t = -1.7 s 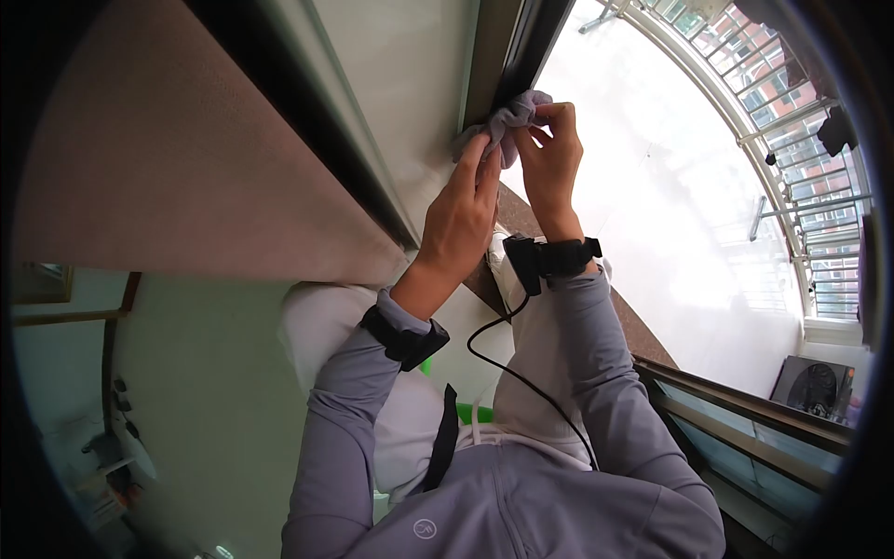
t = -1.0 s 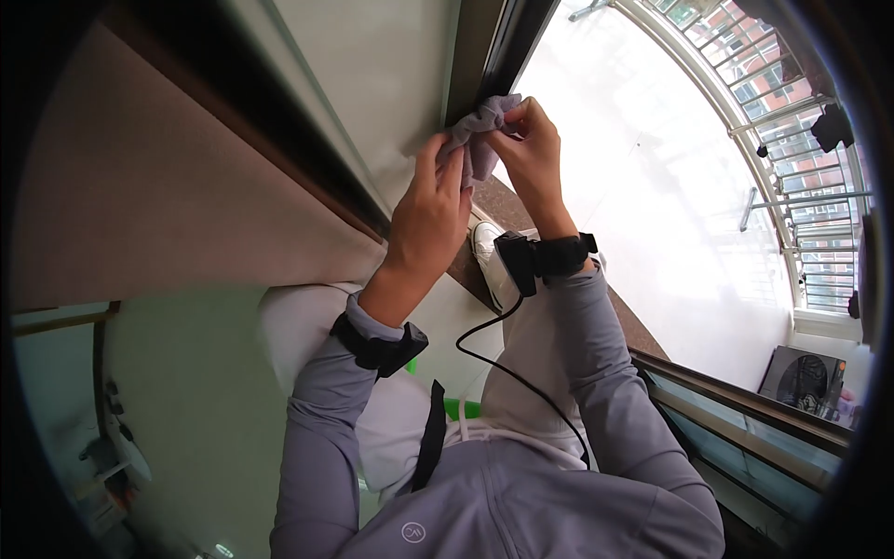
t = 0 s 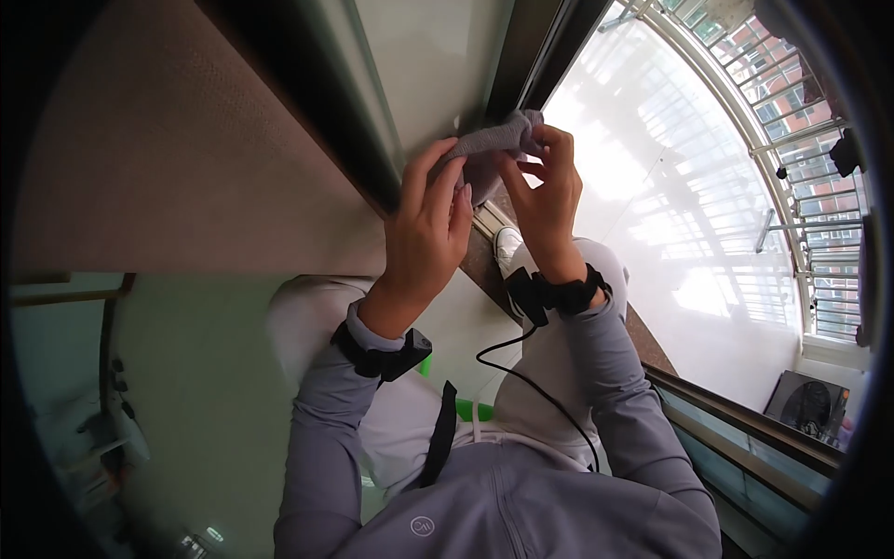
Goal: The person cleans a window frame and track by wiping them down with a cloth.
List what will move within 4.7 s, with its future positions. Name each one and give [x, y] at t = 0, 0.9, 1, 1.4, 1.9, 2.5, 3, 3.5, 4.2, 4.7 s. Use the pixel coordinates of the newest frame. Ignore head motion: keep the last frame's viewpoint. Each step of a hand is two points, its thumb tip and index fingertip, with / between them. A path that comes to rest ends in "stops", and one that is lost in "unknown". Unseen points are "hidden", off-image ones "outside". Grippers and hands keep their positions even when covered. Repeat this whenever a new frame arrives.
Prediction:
purple-gray cloth: [490, 144] [424, 170] [426, 170] [421, 182] [432, 183] [434, 193] [435, 190] [424, 206] [405, 195] [401, 188]
left hand: [462, 189]/[460, 151] [410, 197]/[383, 164] [413, 196]/[384, 167] [399, 205]/[373, 172] [420, 201]/[394, 184] [418, 205]/[397, 191] [421, 216]/[400, 193] [425, 216]/[398, 200] [392, 199]/[374, 173] [390, 185]/[364, 153]
right hand: [499, 152]/[525, 131] [427, 185]/[440, 166] [434, 184]/[448, 162] [442, 184]/[449, 168] [449, 181]/[452, 166] [450, 194]/[461, 177] [450, 199]/[460, 186] [446, 209]/[451, 198] [424, 213]/[434, 198] [420, 210]/[431, 195]

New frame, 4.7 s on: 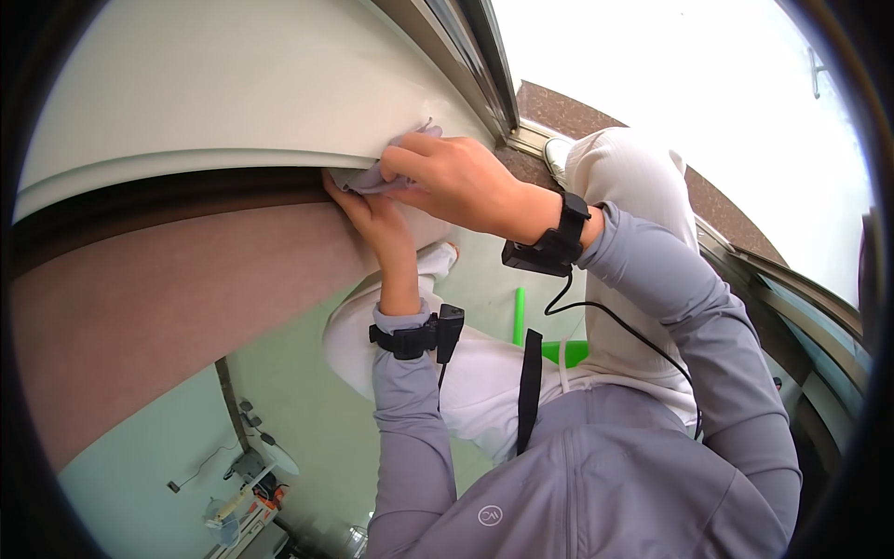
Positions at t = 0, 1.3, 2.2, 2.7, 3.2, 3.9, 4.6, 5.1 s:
purple-gray cloth: [374, 175] [423, 164] [422, 145] [442, 130] [429, 99] [434, 89] [441, 94] [440, 83]
left hand: [368, 174]/[331, 156] [427, 172]/[382, 168] [424, 177]/[398, 179] [469, 188]/[440, 154] [463, 135]/[407, 109] [467, 114]/[419, 92] [470, 122]/[421, 91] [476, 129]/[435, 85]
right hand: [398, 191]/[398, 172] [434, 150]/[441, 137] [426, 163]/[426, 105] [454, 148]/[452, 99] [449, 105]/[449, 76] [456, 93]/[452, 74] [465, 91]/[456, 70] [465, 72]/[474, 65]

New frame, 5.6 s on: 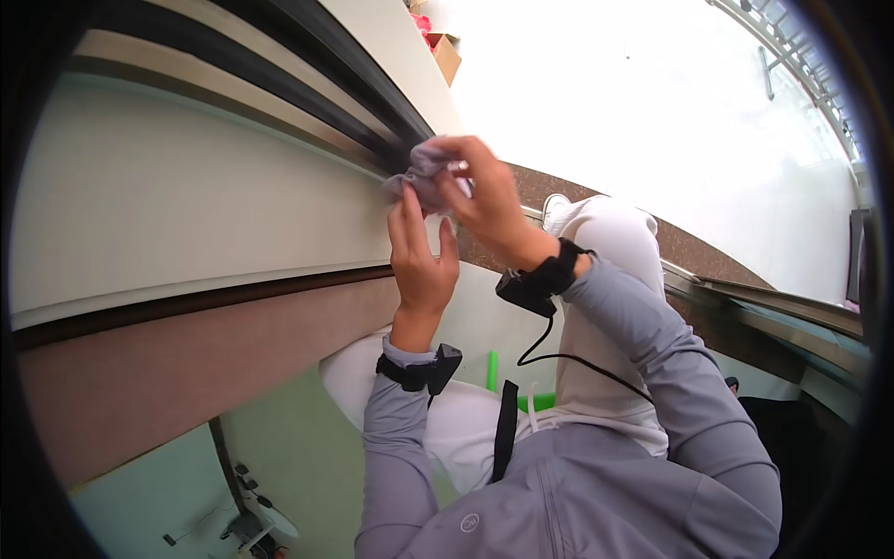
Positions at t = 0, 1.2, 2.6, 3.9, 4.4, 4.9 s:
purple-gray cloth: [426, 175] [436, 165] [392, 159] [442, 227] [434, 227] [372, 224]
left hand: [446, 220]/[408, 183] [463, 206]/[439, 171] [434, 216]/[387, 186] [426, 250]/[402, 228] [405, 262]/[397, 243] [332, 267]/[332, 262]
right hand: [442, 170]/[433, 148] [444, 164]/[445, 147] [409, 156]/[401, 122] [473, 220]/[466, 193] [466, 208]/[457, 193] [415, 186]/[404, 167]

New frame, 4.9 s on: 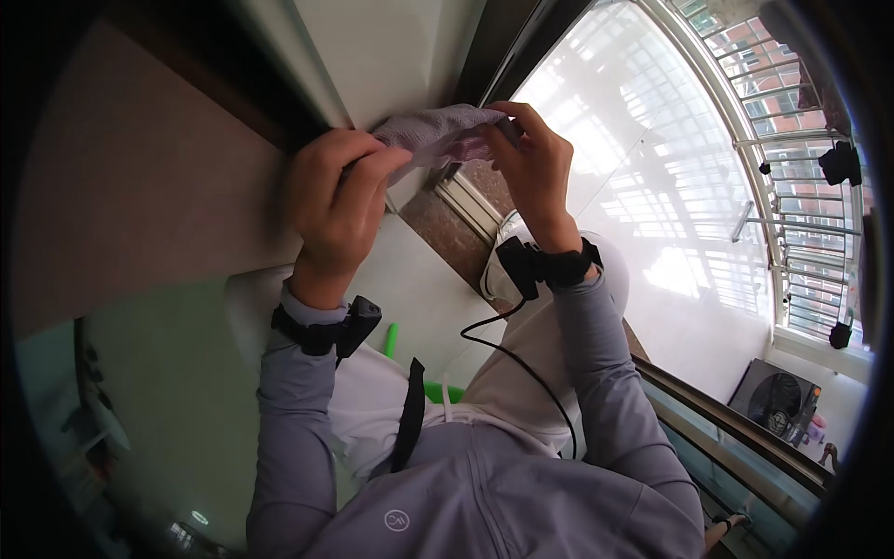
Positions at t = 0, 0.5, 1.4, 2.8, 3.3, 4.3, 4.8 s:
purple-gray cloth: [440, 134] [403, 152] [405, 172] [419, 147] [484, 121] [458, 135] [468, 128]
left hand: [374, 151]/[396, 144] [353, 171]/[345, 162] [374, 168]/[337, 154] [425, 166]/[414, 175] [456, 146]/[455, 133] [455, 148]/[445, 149] [459, 143]/[453, 133]
right hand: [488, 129]/[492, 105] [447, 129]/[461, 92] [428, 148]/[447, 126] [438, 145]/[447, 129] [513, 128]/[537, 119] [474, 129]/[487, 114] [484, 118]/[502, 109]

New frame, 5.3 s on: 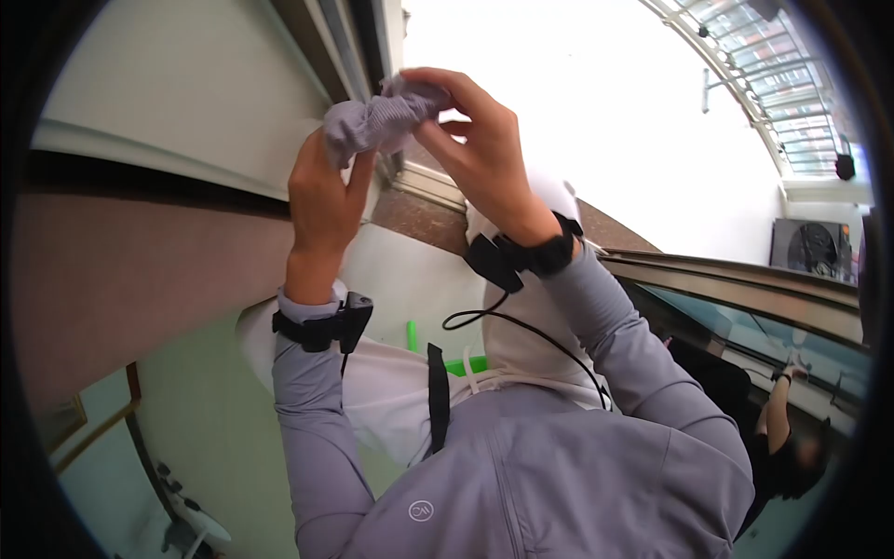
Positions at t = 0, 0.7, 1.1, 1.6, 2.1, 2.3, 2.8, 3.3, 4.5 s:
purple-gray cloth: [383, 116] [621, 325] [555, 402] hidden hidden hidden hidden hidden hidden
left hand: [370, 141]/[354, 119] [562, 339]/[580, 305] [464, 411]/[472, 383] unknown
right hand: [415, 120]/[408, 72] [649, 340]/[670, 318] [632, 384]/[647, 368] unknown

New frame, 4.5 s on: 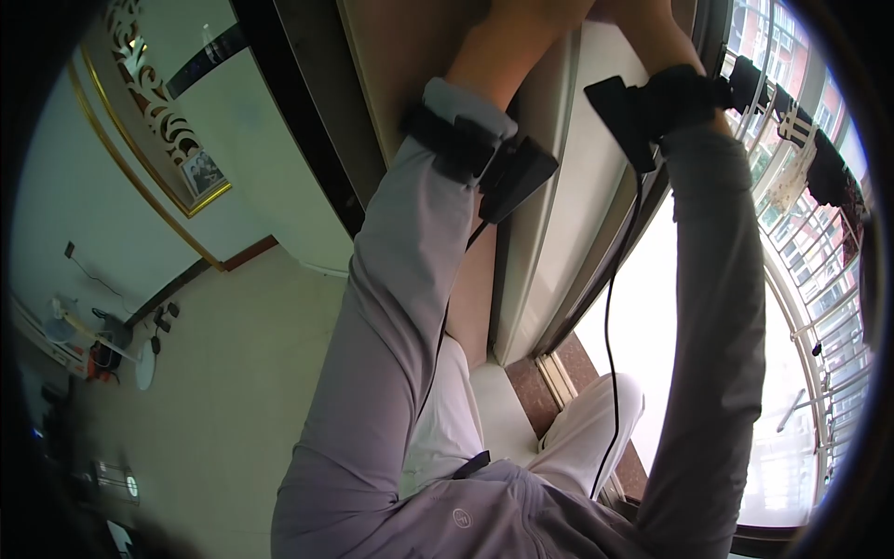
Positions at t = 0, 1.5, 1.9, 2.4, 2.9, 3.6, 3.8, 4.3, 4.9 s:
purple-gray cloth: hidden [567, 38] [551, 173] [568, 140] [557, 187] [571, 146] [562, 168] [575, 133] [623, 135]

